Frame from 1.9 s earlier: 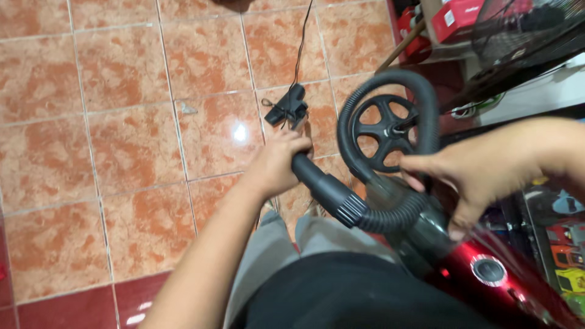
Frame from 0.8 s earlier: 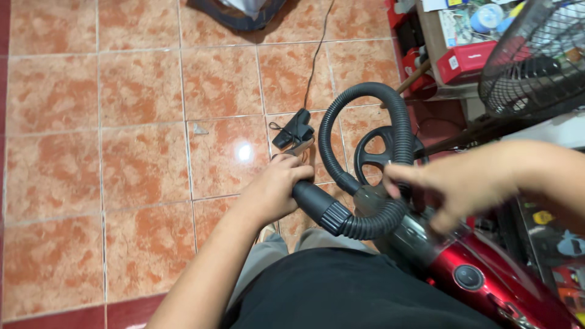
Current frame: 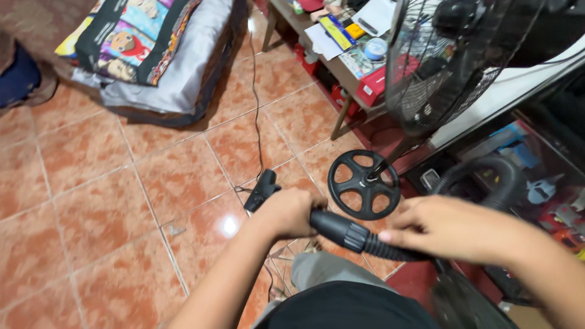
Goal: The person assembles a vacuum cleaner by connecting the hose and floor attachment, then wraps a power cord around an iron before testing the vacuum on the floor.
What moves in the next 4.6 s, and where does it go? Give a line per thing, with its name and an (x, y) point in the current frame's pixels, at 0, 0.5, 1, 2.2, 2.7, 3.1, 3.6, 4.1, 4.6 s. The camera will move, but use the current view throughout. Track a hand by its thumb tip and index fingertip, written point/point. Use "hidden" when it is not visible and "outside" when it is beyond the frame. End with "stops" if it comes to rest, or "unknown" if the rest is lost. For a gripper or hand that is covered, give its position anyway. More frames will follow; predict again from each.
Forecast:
red and black vacuum cleaner with hose: (340, 229) (316, 189) (320, 130) (374, 77) (357, 66) (342, 75) (341, 66) (333, 78) (342, 89)
left hand: (312, 232)/(318, 216) (291, 201)/(303, 185) (306, 149)/(314, 138) (383, 60)/(373, 72) (360, 38)/(352, 46) (339, 49)/(352, 68) (328, 62)/(343, 74) (322, 76)/(328, 84) (330, 85)/(341, 93)
right hand: (377, 241)/(387, 237) (338, 218)/(340, 188) (332, 141)/(336, 135) (427, 117)/(413, 125) (354, 91)/(366, 102) (353, 88)/(346, 107) (338, 55)/(336, 75) (328, 64)/(331, 80) (335, 81)/(340, 91)

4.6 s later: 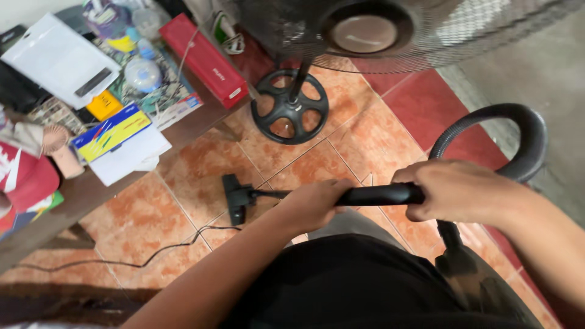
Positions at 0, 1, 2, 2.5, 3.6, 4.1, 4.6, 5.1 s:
red and black vacuum cleaner with hose: (377, 195) (562, 109) outside outside (569, 17) (554, 35) outside outside
left hand: (346, 210)/(351, 190) (551, 117)/(561, 96) outside outside (553, 0)/outside (539, 24)/outside outside outside
right hand: (420, 216)/(409, 201) outside outside outside outside outside outside outside

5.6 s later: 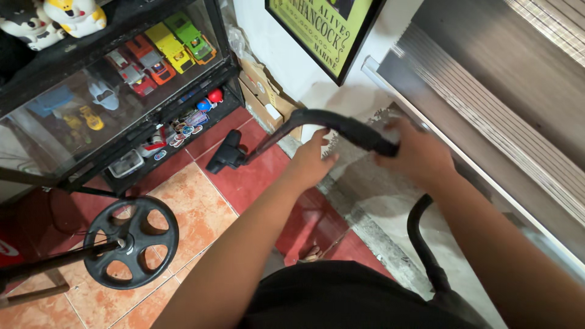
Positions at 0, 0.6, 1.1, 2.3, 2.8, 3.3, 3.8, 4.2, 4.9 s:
red and black vacuum cleaner with hose: (340, 124) (372, 105) (401, 116) (93, 278) stops
black pedestal fan: (59, 260) (59, 260) (59, 260) (59, 260) (59, 260) (59, 260) outside outside outside
left hand: (334, 156)/(324, 132) (374, 112)/(346, 99) (397, 150)/(401, 110) (266, 218)/(260, 195) outside/(40, 304) outside outside outside outside
right hand: (379, 161)/(390, 132) (438, 168)/(454, 149) (469, 174)/(490, 154) (266, 274)/(250, 253) outside outside outside outside outside

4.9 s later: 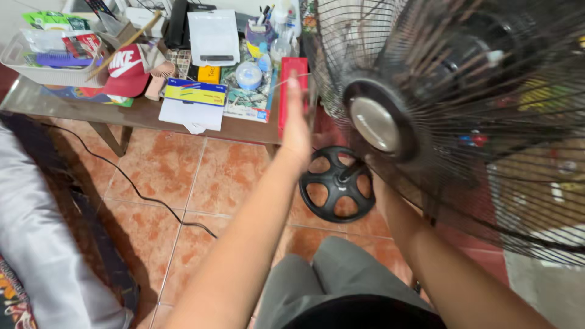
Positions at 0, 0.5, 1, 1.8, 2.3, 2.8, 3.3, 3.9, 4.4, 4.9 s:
black pedestal fan: (430, 101) (433, 91) (450, 94) (524, 134) (575, 143) (578, 178) (543, 197) (539, 176) (528, 148) (534, 140)
left hand: (285, 83)/(301, 79) (312, 77)/(320, 76) (321, 60)/(318, 57) (376, 41)/(388, 48) (440, 45)/(443, 62) (448, 68)/(450, 82) (423, 86)/(455, 110) (443, 69)/(471, 80) (426, 70)/(438, 77) (438, 61)/(444, 66)
right hand: (375, 153)/(375, 148) (350, 125)/(351, 120) (383, 121)/(383, 116) (454, 115)/(451, 111) (492, 110)/(486, 105) (500, 171)/(490, 167) (516, 233)/(498, 227) outside outside outside

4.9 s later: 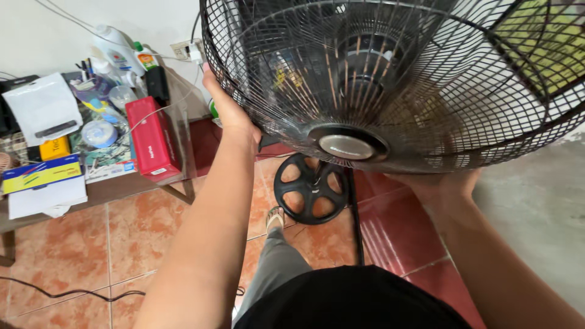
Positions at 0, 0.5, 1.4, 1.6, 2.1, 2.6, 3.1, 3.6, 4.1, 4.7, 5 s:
black pedestal fan: (356, 101) (385, 84) (410, 70) (411, 76) (336, 161) stops
left hand: (203, 70)/(237, 63) (239, 55)/(269, 46) (265, 54)/(274, 51) (266, 62)/(274, 59) (227, 104)/(234, 94) (164, 159)/(163, 149) (181, 129)/(175, 116) (205, 118)/(202, 107) (225, 124)/(222, 115) (240, 126)/(235, 118) (242, 131)/(236, 122)
right hand: (484, 138)/(429, 121) (505, 132)/(460, 116) (507, 133)/(474, 113) (503, 143)/(473, 121) (352, 170)/(352, 169) (228, 175)/(231, 158) (219, 142)/(219, 125) (226, 119)/(228, 105) (232, 124)/(232, 111) (238, 120)/(238, 108) (242, 124)/(240, 113)

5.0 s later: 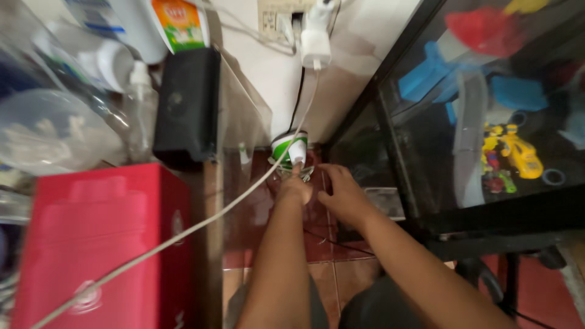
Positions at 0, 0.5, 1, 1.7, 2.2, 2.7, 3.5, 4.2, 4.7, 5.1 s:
green and white clothes iron: (292, 154) (284, 160) (288, 163) (304, 184) (336, 220) hidden hidden hidden hidden hidden
left hand: (307, 186)/(297, 160) (309, 178)/(294, 154) (302, 172)/(296, 176) (322, 184)/(313, 183) (357, 190)/(339, 186) unknown
right hand: (322, 194)/(321, 164) (319, 193)/(316, 166) (323, 206)/(323, 179) (318, 224)/(327, 183) (336, 247)/(363, 189) unknown

